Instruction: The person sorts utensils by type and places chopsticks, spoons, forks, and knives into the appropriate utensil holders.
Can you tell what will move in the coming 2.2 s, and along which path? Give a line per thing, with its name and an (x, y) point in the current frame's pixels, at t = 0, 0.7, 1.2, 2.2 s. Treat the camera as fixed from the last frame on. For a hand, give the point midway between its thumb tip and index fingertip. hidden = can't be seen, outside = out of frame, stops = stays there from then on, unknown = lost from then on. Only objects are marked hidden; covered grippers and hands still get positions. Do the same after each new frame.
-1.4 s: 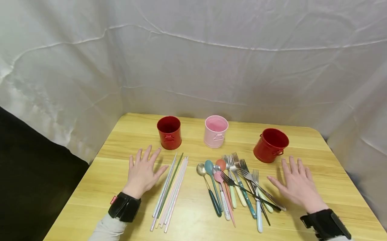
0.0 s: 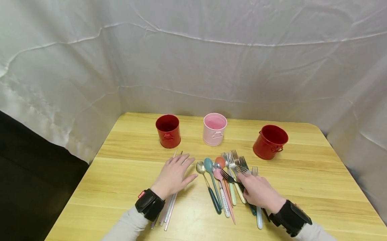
black fork: (241, 186) (245, 185) (260, 174) (243, 124)
left hand: (197, 166) (205, 166) (212, 165) (209, 126)
right hand: (242, 187) (247, 183) (258, 172) (244, 121)

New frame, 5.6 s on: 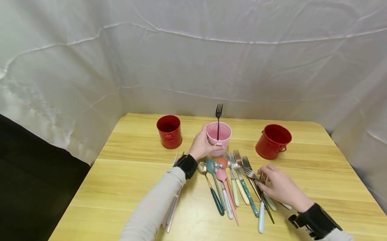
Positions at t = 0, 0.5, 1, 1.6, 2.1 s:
silver fork: (256, 179) (257, 179) (258, 182) (261, 186) (260, 169)
right hand: (259, 180) (259, 182) (258, 181) (257, 179) (256, 165)

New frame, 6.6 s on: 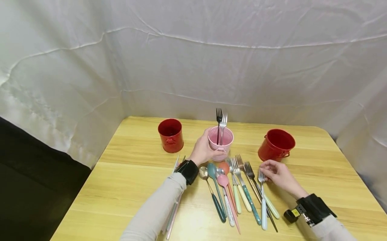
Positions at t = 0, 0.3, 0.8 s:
fork with light blue handle: (263, 198) (261, 191) (255, 192)
right hand: (261, 169) (261, 161) (262, 176)

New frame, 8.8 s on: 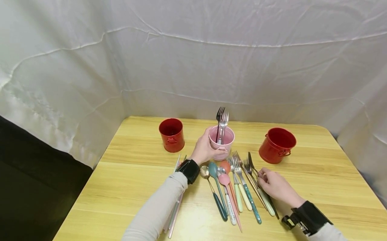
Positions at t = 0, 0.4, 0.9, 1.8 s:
black fork: (262, 184) (262, 180) (254, 169) (247, 125)
right hand: (259, 179) (257, 173) (249, 161) (246, 122)

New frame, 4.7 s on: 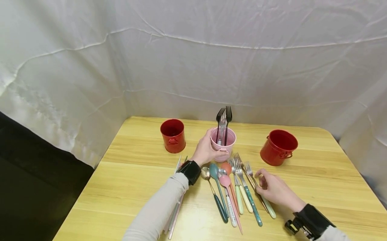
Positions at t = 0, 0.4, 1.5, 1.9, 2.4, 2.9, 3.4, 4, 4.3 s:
fork with pale green handle: (263, 195) (260, 187) (262, 194) (263, 194) (264, 189) (260, 180) (255, 159) (249, 133) (247, 122)
right hand: (257, 183) (255, 183) (259, 182) (259, 181) (258, 182) (256, 172) (252, 154) (249, 128) (247, 117)

